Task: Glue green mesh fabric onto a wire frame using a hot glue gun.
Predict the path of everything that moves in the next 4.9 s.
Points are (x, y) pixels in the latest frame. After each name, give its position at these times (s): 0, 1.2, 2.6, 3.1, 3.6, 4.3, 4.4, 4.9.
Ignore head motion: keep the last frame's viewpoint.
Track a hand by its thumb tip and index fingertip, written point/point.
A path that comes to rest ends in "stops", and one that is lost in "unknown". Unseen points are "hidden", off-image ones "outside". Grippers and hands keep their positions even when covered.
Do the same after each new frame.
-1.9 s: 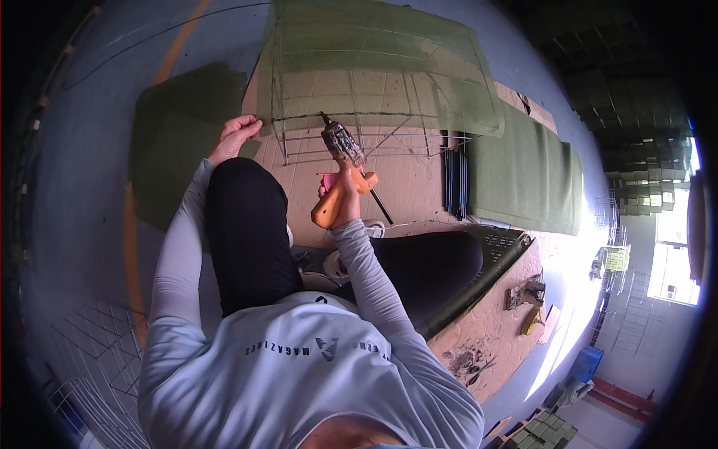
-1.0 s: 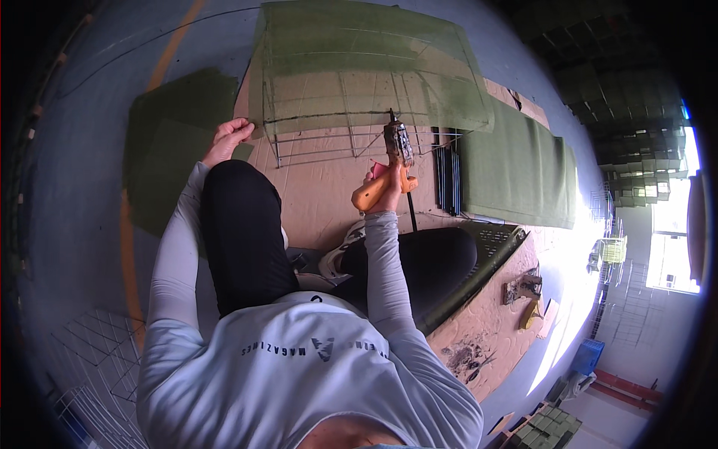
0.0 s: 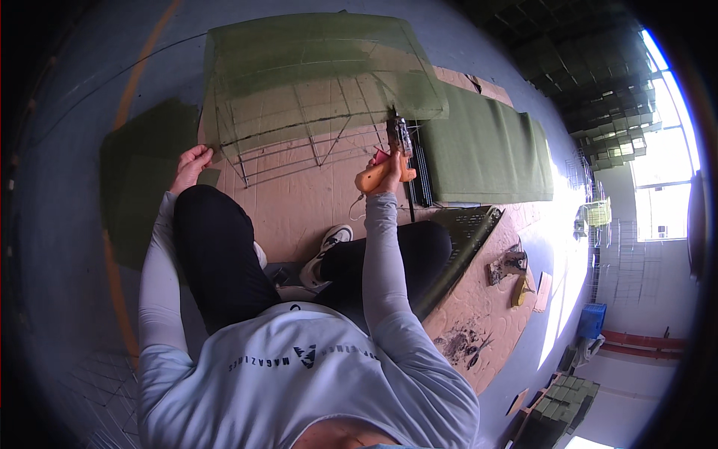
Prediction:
orange hot glue gun: (396, 154) (400, 148) (399, 150) (368, 159) (360, 161) (403, 156) (395, 156) (407, 158)
wire frame covered with green mesh: (314, 85) (283, 109) (286, 104) (288, 105) (290, 102) (306, 97) (303, 99) (293, 106)
left hand: (210, 152)/(208, 156) (190, 178)/(190, 182) (188, 176)/(188, 178) (190, 174)/(190, 177) (190, 172)/(192, 172) (191, 168)/(191, 170) (193, 166)/(193, 169) (185, 181)/(185, 184)
right hand: (400, 152)/(390, 150) (408, 141)/(402, 143) (402, 151)/(396, 160) (369, 158)/(368, 163) (363, 163)/(360, 169) (393, 154)/(391, 154) (388, 156)/(389, 158) (398, 157)/(400, 154)

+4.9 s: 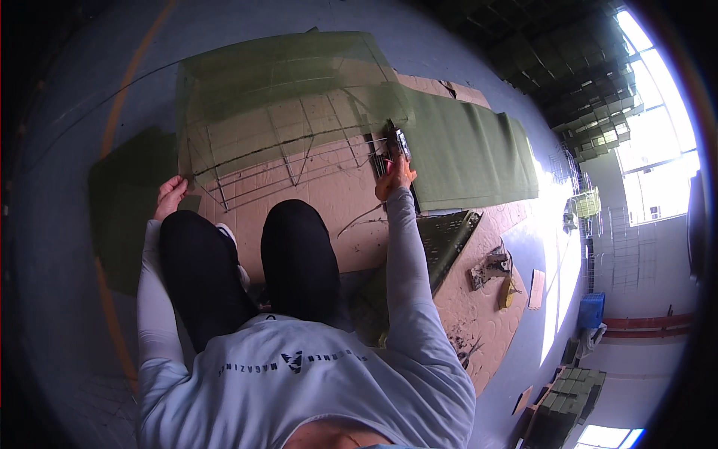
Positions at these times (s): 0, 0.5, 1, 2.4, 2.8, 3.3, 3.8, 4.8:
orange hot glue gun: (398, 156) (385, 153) (496, 195) (476, 156) (473, 164) stops
wire frame covered with green mesh: (284, 108) (280, 112) (342, 97) (216, 169) stops
left hand: (180, 186)/(179, 189) (187, 177)/(187, 180) (246, 145)/(244, 148) (189, 272)/(191, 273) (172, 267)/(164, 260) (217, 222)/(189, 209) (225, 222)/(190, 206) (221, 220)/(200, 201)
right hand: (390, 156)/(391, 153) (394, 153)/(392, 154) (490, 202)/(496, 199) (487, 161)/(480, 174) (439, 147)/(447, 151) (224, 233)/(192, 204) (230, 203)/(214, 157) (260, 124)/(259, 103)

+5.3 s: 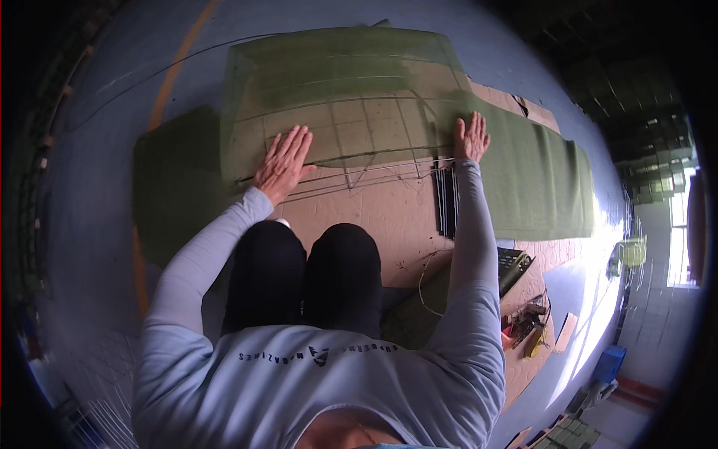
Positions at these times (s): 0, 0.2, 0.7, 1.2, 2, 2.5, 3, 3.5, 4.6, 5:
wire frame covered with green mesh: (346, 106) (346, 106) (346, 106) (346, 106) (348, 114) (361, 152) (364, 158) (364, 151) (372, 145) (365, 141)
left hand: (310, 168)/(308, 133) (312, 173)/(302, 136) (304, 176)/(288, 135) (294, 166)/(278, 127) (244, 100)/(238, 97) (292, 205)/(284, 204) (258, 166)/(258, 168) (288, 78)/(284, 77) (404, 20)/(383, 22) outside
right hand: (459, 121)/(477, 112) (456, 128)/(474, 117) (385, 133)/(408, 104) (294, 165)/(305, 132) (317, 179)/(316, 185) (426, 259)/(427, 254) (297, 230)/(289, 217) (304, 225)/(282, 223) (319, 246)/(303, 251) (490, 220)/(484, 212)

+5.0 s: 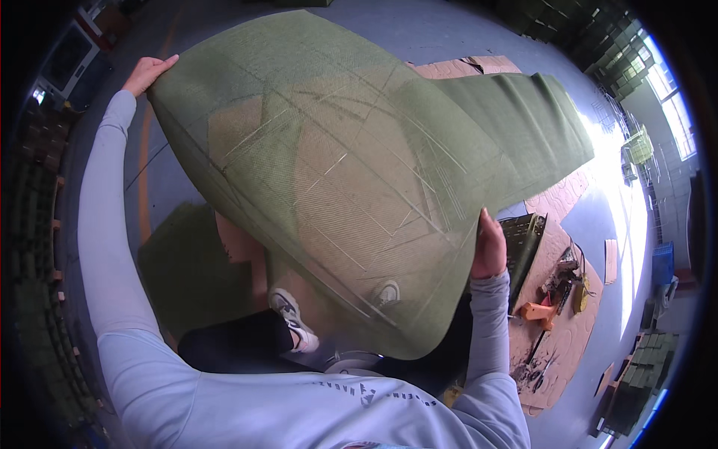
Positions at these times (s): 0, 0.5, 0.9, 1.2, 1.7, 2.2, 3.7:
wire frame covered with green mesh: (331, 185) (277, 252) (291, 234) (273, 236) (274, 232) (298, 203) (282, 194)
left hand: (176, 56)/(165, 77) (96, 237)/(104, 247) (142, 201)/(144, 208) (143, 188)/(145, 195) (138, 191)/(153, 189) (181, 253)/(188, 255) (171, 222)/(179, 227)
right hand: (481, 214)/(472, 209) (461, 161)/(447, 164) (446, 156)/(425, 168) (479, 245)/(448, 225) (432, 193)/(433, 193) (487, 147)/(488, 147) (442, 152)/(428, 164)

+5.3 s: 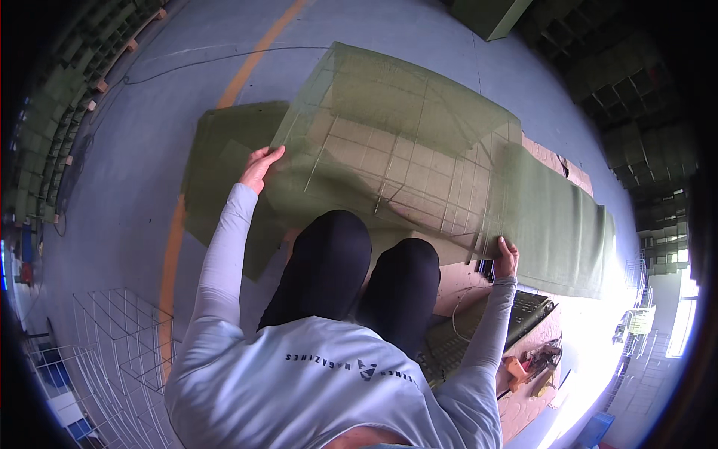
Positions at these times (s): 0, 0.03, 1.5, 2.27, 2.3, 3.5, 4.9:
wire frame covered with green mesh: (390, 157) (393, 158) (407, 155) (400, 150) (398, 150) (405, 150) (408, 154)

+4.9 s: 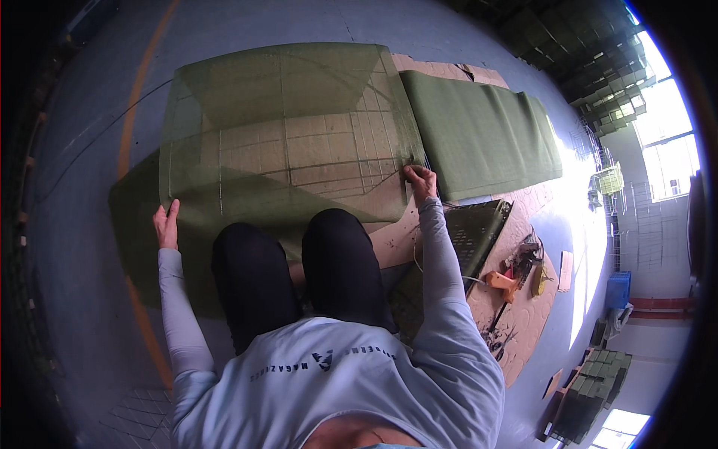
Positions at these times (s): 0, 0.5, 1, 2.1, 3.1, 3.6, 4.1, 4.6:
wire frame covered with green mesh: (286, 137) (282, 138) (282, 134) (275, 128) (263, 121) (272, 117) (271, 117) (266, 117)
left hand: (175, 202)/(175, 203) (177, 204)/(175, 215) (178, 201)/(175, 213) (160, 128)/(159, 125) (162, 162)/(165, 160) (160, 172)/(162, 165) (160, 174)/(162, 167) (160, 178)/(160, 171)
right hand: (405, 169)/(404, 169) (408, 172)/(407, 171) (402, 168)/(403, 168) (394, 104)/(398, 105) (397, 134)/(397, 136) (391, 134)/(389, 135) (389, 138)/(388, 139) (383, 142)/(383, 143)

